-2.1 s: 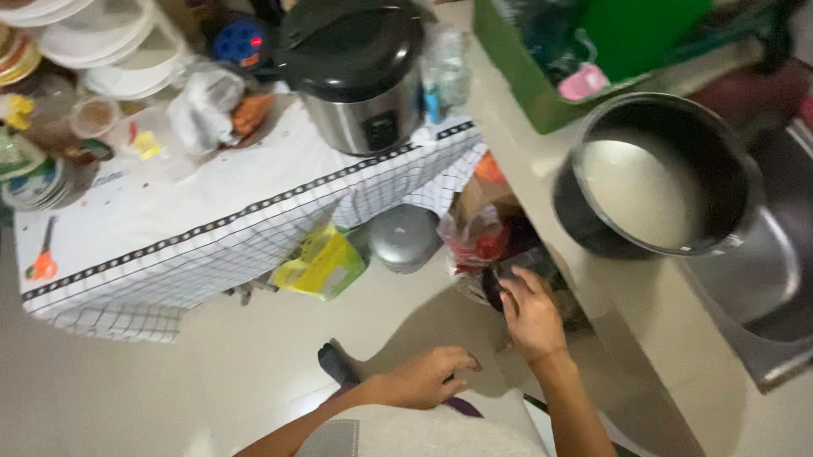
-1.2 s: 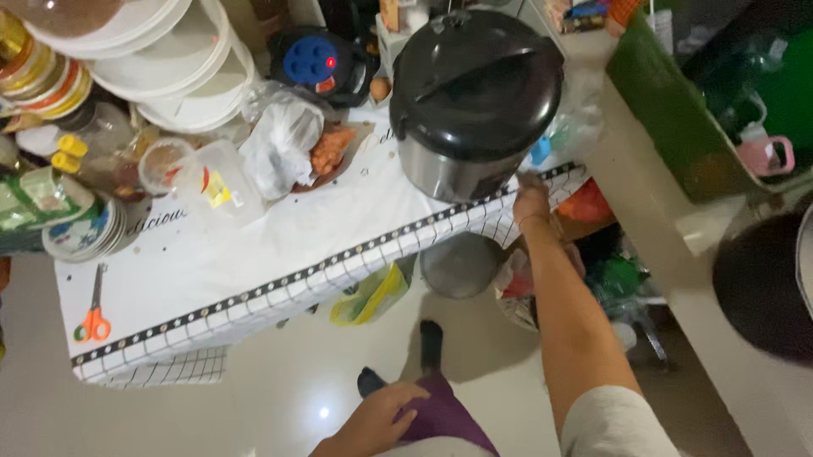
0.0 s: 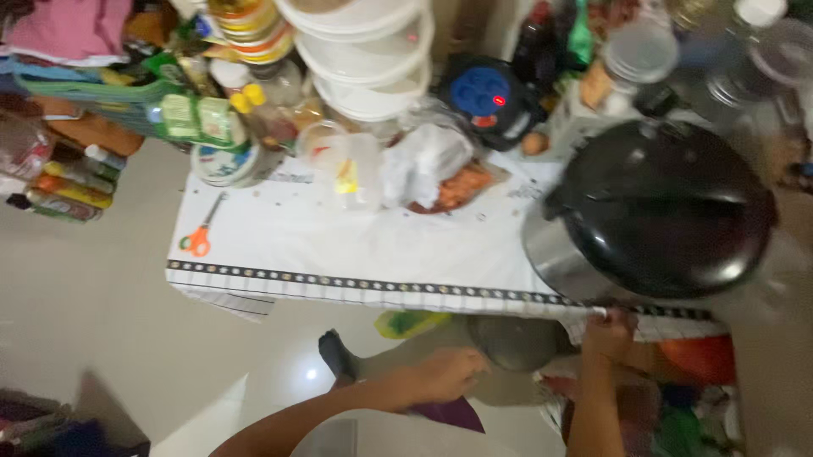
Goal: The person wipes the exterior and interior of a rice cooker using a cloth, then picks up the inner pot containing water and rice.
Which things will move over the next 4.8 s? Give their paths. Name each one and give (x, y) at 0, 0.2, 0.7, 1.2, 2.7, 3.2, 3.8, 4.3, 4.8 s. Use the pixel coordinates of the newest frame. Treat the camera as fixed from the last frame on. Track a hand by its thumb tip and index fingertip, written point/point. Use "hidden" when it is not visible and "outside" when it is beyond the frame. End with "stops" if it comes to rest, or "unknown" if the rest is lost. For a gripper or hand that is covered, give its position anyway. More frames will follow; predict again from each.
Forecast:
small white wiping cloth: (597, 312) (474, 325) (374, 171) hidden hidden hidden (506, 310) (526, 293) (372, 186)
clear plastic box with yellow label: (348, 175) (348, 175) (348, 175) (337, 176) (410, 269) (492, 277) (504, 252) (499, 241) (504, 217)
round clear plastic cup: (321, 142) (321, 142) (321, 142) (335, 144) outside outside hidden hidden hidden
left hand: (475, 381)/(485, 374) (412, 351)/(424, 345) (336, 198)/(328, 200) (343, 199)/(339, 196) (379, 290)/(386, 271) (460, 293)/(460, 277) (474, 271)/(462, 256) (466, 267)/(456, 249) (290, 253)/(288, 230)
right hand: (591, 316)/(595, 311) (480, 327)/(483, 316) (369, 163)/(378, 171) (355, 151)/(367, 158) outside unknown

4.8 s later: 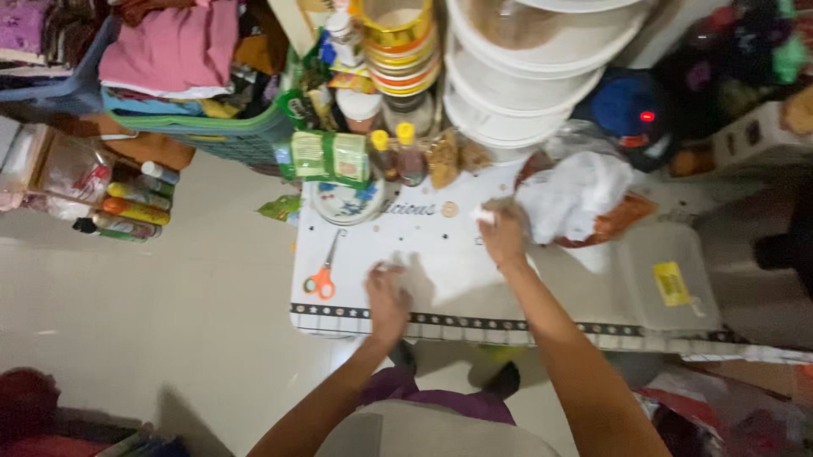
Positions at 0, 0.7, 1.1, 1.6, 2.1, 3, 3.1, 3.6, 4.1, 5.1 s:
small white wiping cloth: (485, 217) (453, 203) (435, 195) (365, 258) (392, 193) (449, 259) (457, 262) (514, 244) (513, 231) (383, 299)
orange-handled scissors: (323, 274) (322, 251) (324, 221) (327, 189) (333, 192) (396, 229) (405, 232) (462, 219) (464, 212) (467, 197)
stack of floral plates: (348, 198) (348, 198) (348, 198) (348, 198) (352, 194) (404, 240) (414, 242) (476, 232) (479, 224) (484, 205)
green food packet: (328, 156) (328, 156) (328, 156) (328, 156) (334, 150) (402, 199) (415, 201) (480, 187) (476, 178) (484, 159)
left hand: (402, 294)/(401, 271) (317, 263)/(308, 251) (340, 202)/(335, 189) (319, 201)/(309, 199) (315, 181)/(325, 177) (389, 222)/(389, 213) (400, 223)/(400, 213) (458, 215)/(450, 203) (457, 214)/(446, 199) (337, 306)/(300, 281)
right hand: (478, 223)/(486, 208) (385, 251)/(376, 241) (432, 200)/(433, 189) (378, 268)/(372, 259) (390, 189)/(387, 200) (443, 249)/(442, 255) (454, 252)/(450, 257) (512, 240)/(511, 244) (514, 227)/(508, 236) (392, 305)/(391, 307)

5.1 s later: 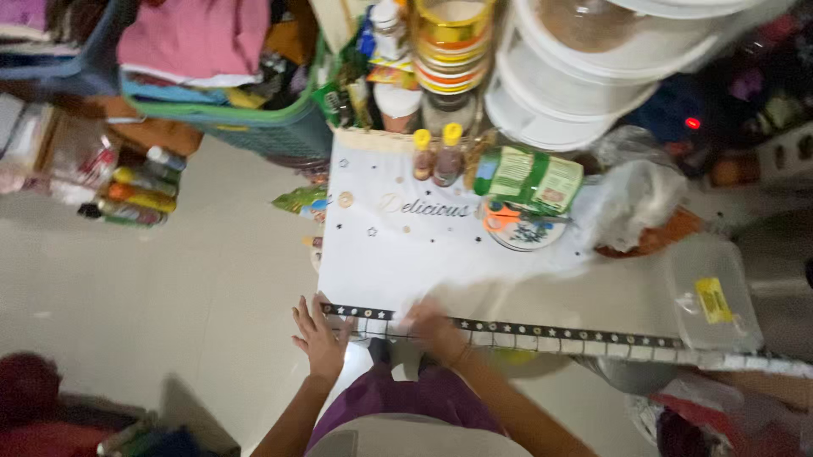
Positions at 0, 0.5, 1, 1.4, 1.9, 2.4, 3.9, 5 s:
small white wiping cloth: (404, 314) (342, 343) (380, 198) (353, 174) (333, 285) (532, 331) (687, 387) (703, 372)
left hand: (357, 321)/(318, 293) (330, 332)/(300, 285) (310, 340)/(322, 316) (304, 335)/(319, 316) (298, 303)/(295, 264) (352, 329)/(355, 277) (444, 384)/(475, 339) (463, 387)/(504, 363)
right hand: (413, 320)/(412, 322) (357, 350)/(350, 350) (377, 205)/(377, 202) (352, 189)/(343, 184) (341, 299)/(337, 297) (512, 331)/(525, 319) (670, 381)/(685, 375) (699, 386)/(701, 384)

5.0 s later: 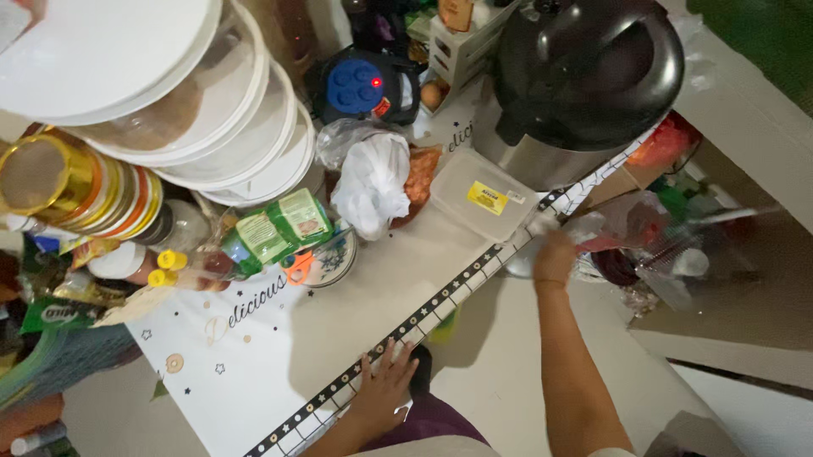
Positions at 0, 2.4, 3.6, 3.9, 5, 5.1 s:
small white wiping cloth: (544, 225) (271, 340) (393, 257) (382, 370) (392, 284) (392, 284)
left hand: (405, 410)/(415, 361) outside outside/(291, 449) outside/(291, 452) outside outside
right hand: (549, 236)/(550, 233) (309, 317)/(307, 311) (423, 266)/(421, 253) (426, 296)/(423, 281) (348, 333)/(341, 318) (301, 385)/(292, 375)

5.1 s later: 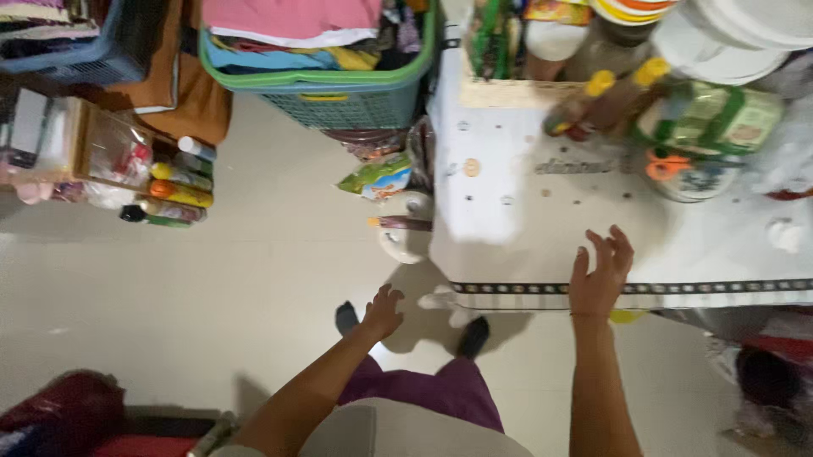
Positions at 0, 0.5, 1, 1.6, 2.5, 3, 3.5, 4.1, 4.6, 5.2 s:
cream rice cooker with pink handle: (405, 227) (405, 227) (405, 227) (382, 239) (350, 256) (273, 282) (245, 277) (361, 256) (333, 124) (143, 185)
left hand: (400, 317)/(399, 297) (321, 302)/(317, 285) (355, 267)/(336, 261) (362, 241)/(347, 251) (326, 259)/(320, 252) (240, 285)/(229, 272) (169, 255)/(181, 215) (261, 218)/(261, 154) (88, 85)/(208, 54) outside
right hand: (581, 252)/(586, 238) (384, 273)/(385, 265) (416, 241)/(424, 257) (409, 233)/(425, 232) (375, 256)/(398, 246) (323, 284)/(356, 267) (340, 294)/(394, 263) (478, 299)/(510, 264) (506, 219)/(512, 165) (409, 321)/(393, 250)

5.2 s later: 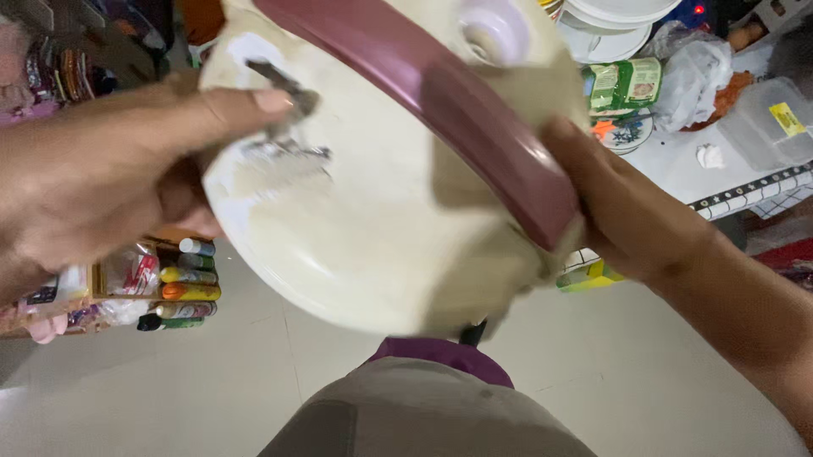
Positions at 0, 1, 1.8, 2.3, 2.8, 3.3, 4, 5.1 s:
cream rice cooker with pink handle: (400, 146) (756, 397) (605, 210) (534, 175) (519, 171) (523, 170) (552, 155) (564, 158)
left hand: (274, 116)/(290, 142) outside/(804, 357) (563, 159)/(514, 149) (506, 129)/(480, 127) (492, 137)/(459, 132) (495, 142)/(460, 124) (559, 133)/(514, 83) (708, 354)/(799, 269)
right hand: (574, 140)/(520, 155) (705, 244)/(696, 247) (694, 232)/(693, 237) (598, 186)/(595, 197) (580, 175)/(581, 186) (577, 174)/(592, 183) (627, 186)/(612, 175) (628, 211)/(605, 194)

